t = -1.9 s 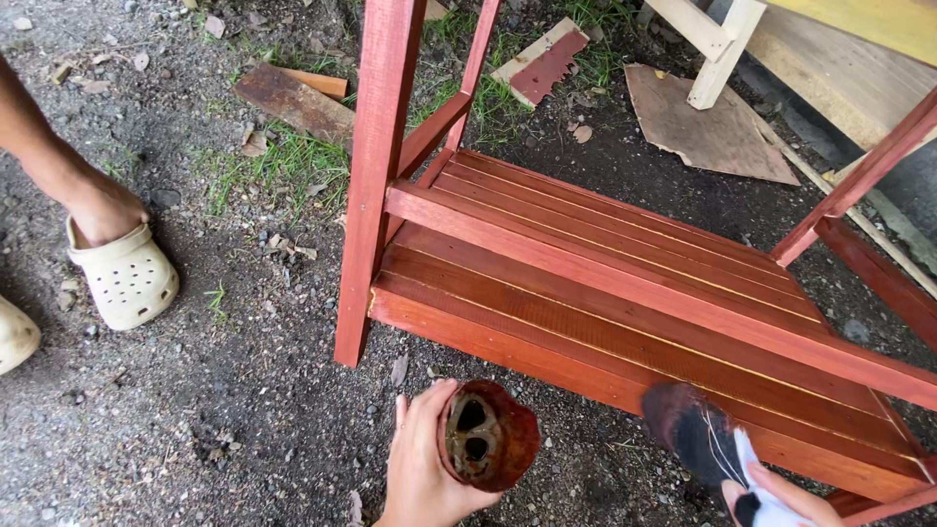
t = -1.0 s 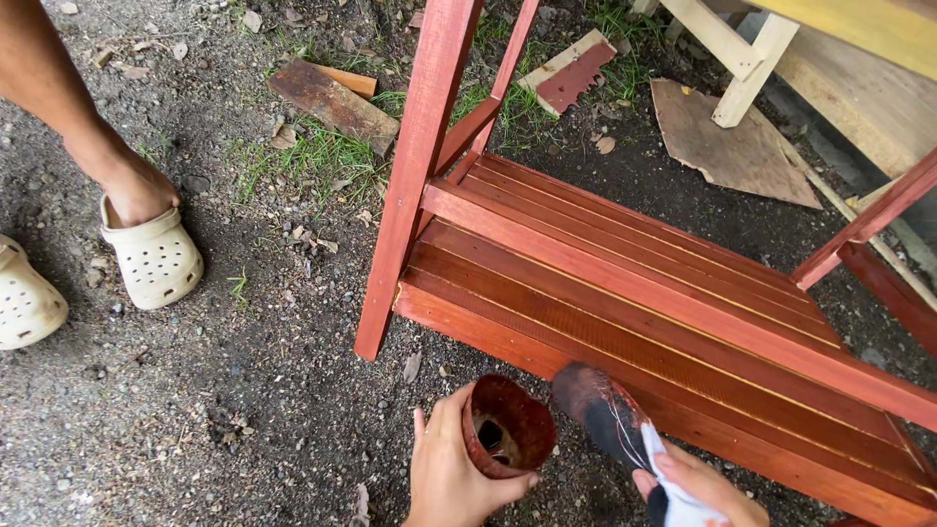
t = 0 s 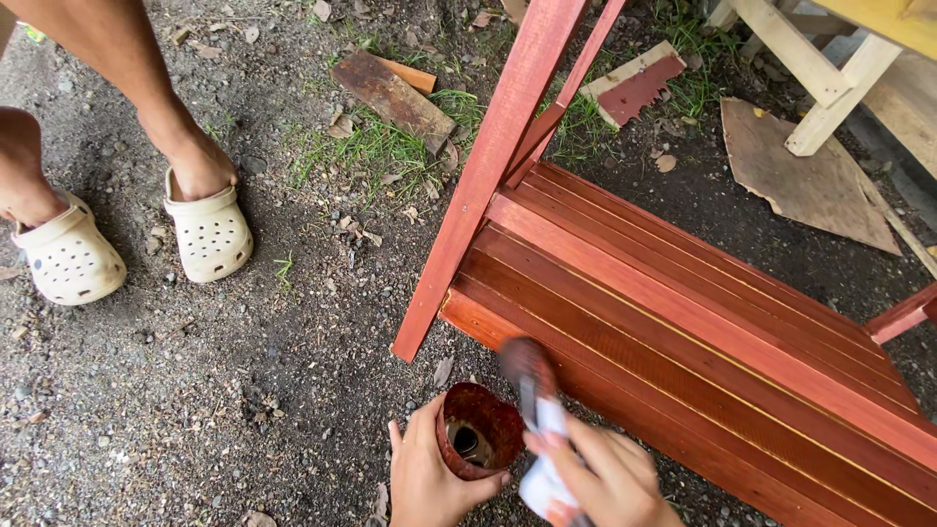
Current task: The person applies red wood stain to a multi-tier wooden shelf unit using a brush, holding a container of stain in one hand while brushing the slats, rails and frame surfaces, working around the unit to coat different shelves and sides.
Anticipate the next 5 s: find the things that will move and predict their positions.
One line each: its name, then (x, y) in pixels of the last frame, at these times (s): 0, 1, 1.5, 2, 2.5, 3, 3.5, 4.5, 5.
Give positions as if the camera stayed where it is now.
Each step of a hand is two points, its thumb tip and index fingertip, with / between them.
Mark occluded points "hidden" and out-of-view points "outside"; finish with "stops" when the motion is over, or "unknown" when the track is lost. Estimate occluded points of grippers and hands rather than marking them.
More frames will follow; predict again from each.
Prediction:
cut plastic bottle cup of red stain: (479, 432) (480, 427) (458, 433) (549, 465) (593, 507) (567, 503) (460, 436) (319, 414) (332, 410)
paintbrush wrapped in white cloth: (546, 432) (553, 417) (492, 411) outside outside outside (531, 434) (468, 371) (463, 370)
left hand: (500, 479)/(447, 390) (501, 476)/(448, 380) (501, 476)/(446, 388) (566, 521)/(525, 408) outside/(570, 439) outside/(552, 440) (496, 471)/(440, 395) (374, 434)/(300, 400) (386, 436)/(312, 393)
right hand: (546, 461)/(553, 432) (558, 466)/(568, 423) (504, 438)/(501, 411) outside outside outside (520, 457)/(533, 434) (482, 375)/(481, 371) (472, 363)/(477, 360)

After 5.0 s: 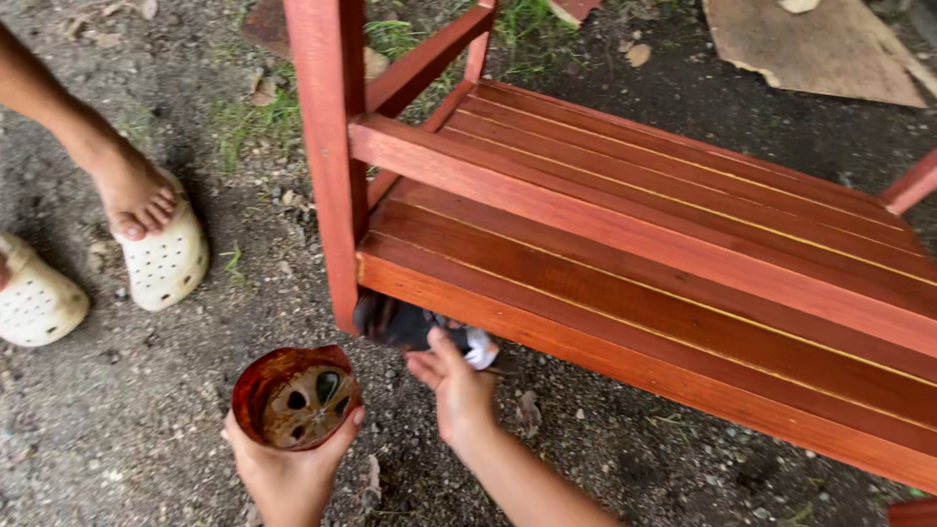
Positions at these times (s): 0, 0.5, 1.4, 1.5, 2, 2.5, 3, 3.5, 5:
cut plastic bottle cup of red stain: (296, 398) (494, 432) (678, 497) (681, 506) (662, 491) (652, 488) (686, 510) (702, 510) (604, 336)
paintbrush wrapped in white cloth: (429, 332) (639, 478) (876, 502) (875, 511) (766, 459) outside outside outside (671, 368)
left hand: (359, 413)/(270, 386) (527, 475)/(470, 375) outside/(657, 423) outside/(659, 428) outside/(644, 418) outside/(639, 416) outside/(677, 426) outside/(673, 416) (626, 438)/(604, 261)
right hand: (435, 324)/(444, 319) (621, 502)/(628, 455) outside/(837, 494) outside/(840, 501) (788, 461)/(793, 451) outside outside outside (664, 402)/(631, 326)

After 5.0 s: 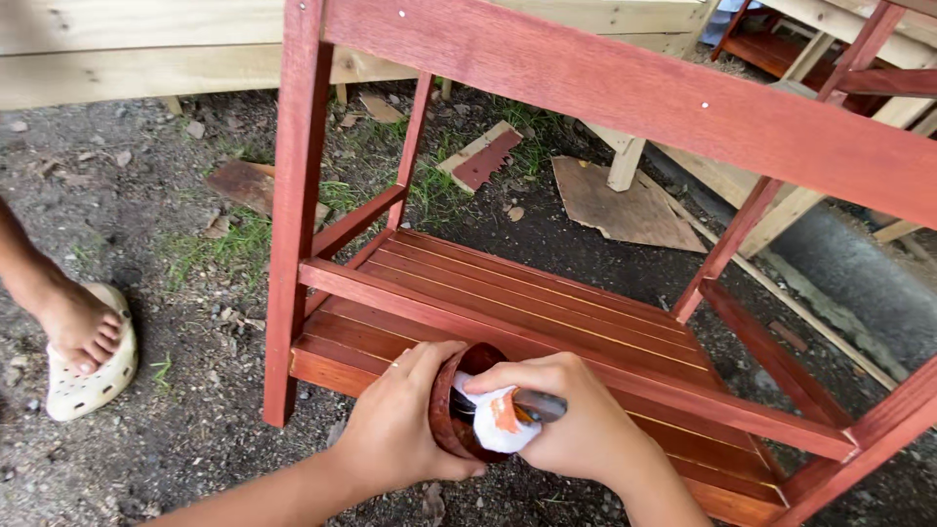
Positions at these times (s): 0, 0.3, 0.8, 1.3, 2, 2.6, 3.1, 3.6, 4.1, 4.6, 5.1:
cut plastic bottle cup of red stain: (463, 398) (441, 376) (205, 267) (253, 243) (292, 243) (295, 247) (297, 248) (295, 249) (279, 246) (264, 235) (278, 245)
paintbrush wrapped in white cloth: (498, 413) (501, 415) (221, 291) (251, 262) (359, 238) (374, 226) (368, 221) (371, 227) (368, 225) (332, 296) (348, 282)
left hand: (479, 473)/(461, 348) (447, 457)/(436, 323) (215, 329)/(235, 237) (258, 281)/(265, 215) (300, 270)/(285, 222) (300, 276)/(290, 229) (300, 276)/(291, 227) (299, 277)/(287, 227) (286, 273)/(276, 228) (277, 261)/(260, 220) (287, 273)/(274, 229)
right hand: (496, 437)/(472, 386) (492, 439)/(471, 391) (232, 335)/(230, 292) (249, 279)/(261, 241) (353, 225)/(373, 231) (375, 206)/(378, 215) (366, 208)/(371, 210) (366, 213)/(372, 210) (352, 219)/(360, 210) (319, 280)/(329, 282) (344, 261)/(348, 265)

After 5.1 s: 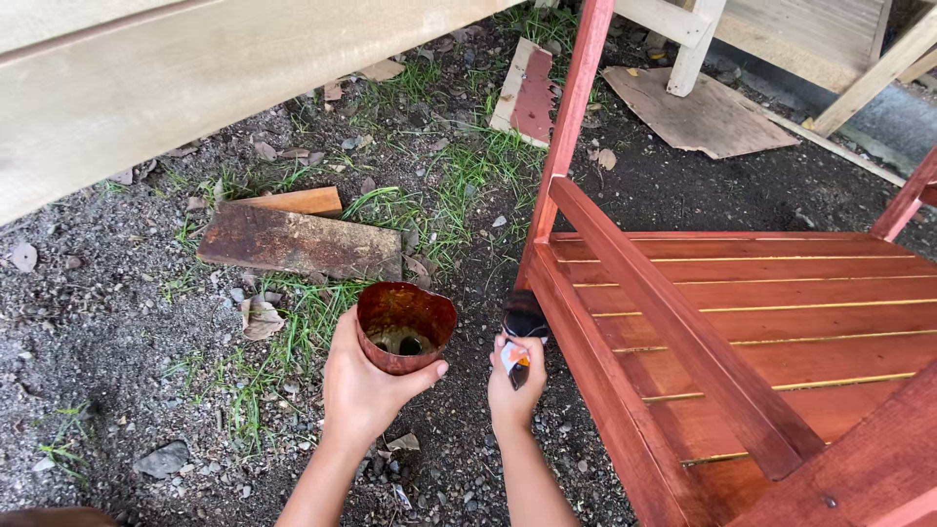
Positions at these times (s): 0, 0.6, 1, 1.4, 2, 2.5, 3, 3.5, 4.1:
cut plastic bottle cup of red stain: (404, 328) (408, 325) (416, 327) (417, 327) (419, 329) (422, 326) (410, 326) (394, 333) (399, 371)
paintbrush wrapped in white cloth: (520, 341) (521, 345) (531, 359) (524, 351) (522, 359) (540, 352) (522, 340) (481, 356) (577, 376)
left hand: (443, 368)/(381, 304) (445, 366)/(379, 298) (451, 369)/(381, 295) (453, 370)/(381, 298) (455, 372)/(383, 299) (459, 372)/(388, 297) (446, 370)/(370, 298) (431, 377)/(358, 303) (439, 420)/(365, 309)
right hand: (496, 312)/(507, 317) (499, 317)/(511, 324) (508, 340)/(521, 345) (504, 328)/(517, 334) (501, 337)/(512, 335) (520, 323)/(536, 320) (507, 313)/(520, 309) (460, 338)/(474, 312) (568, 373)/(555, 355)

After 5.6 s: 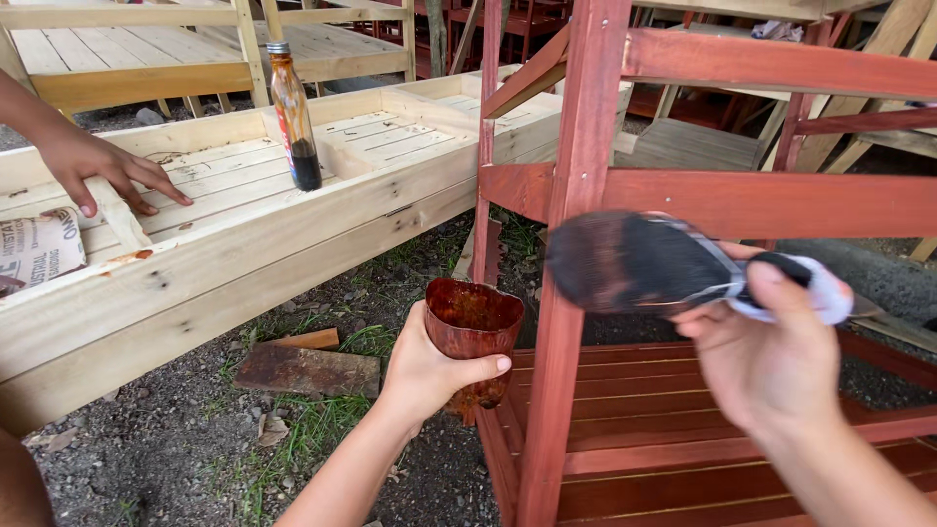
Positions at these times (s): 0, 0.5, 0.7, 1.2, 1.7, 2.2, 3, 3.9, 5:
cut plastic bottle cup of red stain: (473, 334) (458, 304) (457, 318) (449, 287) (430, 289) (423, 292) (425, 293) (439, 282) (654, 376)
paintbrush wrapped in white cloth: (710, 272) (742, 290) (714, 306) (506, 267) (494, 301) (495, 289) (474, 245) (794, 293) (857, 263)
left hand: (518, 357)/(464, 289) (514, 303)/(431, 254) (510, 320)/(430, 269) (493, 280)/(418, 241) (469, 289)/(401, 253) (462, 291)/(393, 256) (464, 295)/(393, 252) (478, 296)/(410, 246) (693, 427)/(621, 316)
right hand: (755, 275)/(720, 260) (779, 305)/(748, 282) (741, 307)/(718, 284) (503, 276)/(479, 245) (502, 299)/(469, 279) (495, 291)/(468, 274) (461, 260)/(441, 237) (814, 298)/(798, 264) (857, 285)/(890, 241)

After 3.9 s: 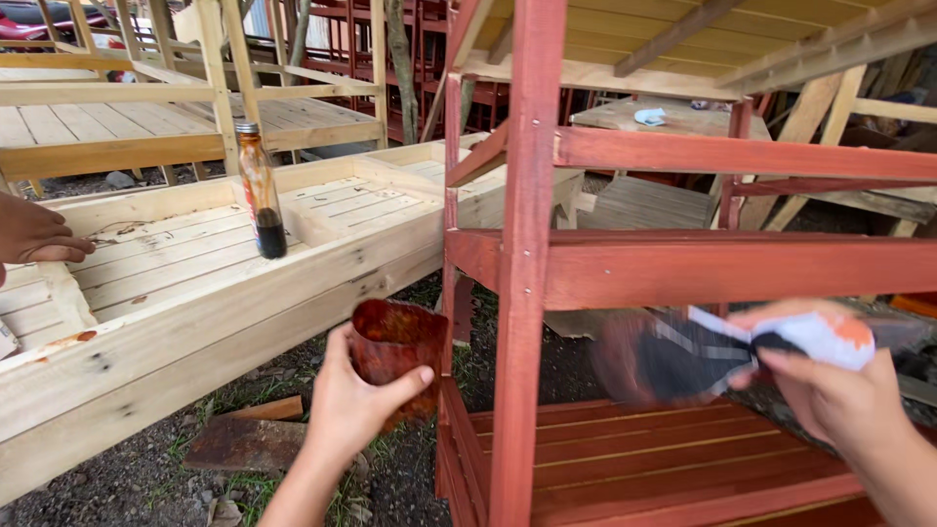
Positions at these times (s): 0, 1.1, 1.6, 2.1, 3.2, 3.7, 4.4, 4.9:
cut plastic bottle cup of red stain: (400, 351) (615, 443) (702, 429) (849, 389) (772, 413) (727, 415) (657, 427) (670, 414)
paintbrush wrapped in white cloth: (739, 351) (789, 323) (881, 301) outside outside outside (585, 362) (769, 300)
left hand: (438, 365)/(371, 314) (655, 497)/(580, 380) (759, 463)/(659, 373) (913, 434)/(796, 336) (826, 443)/(728, 360) (785, 446)/(687, 367) (689, 442)/(620, 371) (728, 449)/(638, 369)
right hand: (758, 356)/(740, 324) (793, 344)/(814, 303) (876, 314)/(896, 284) outside outside outside (568, 396)/(584, 338) (764, 318)/(782, 287)

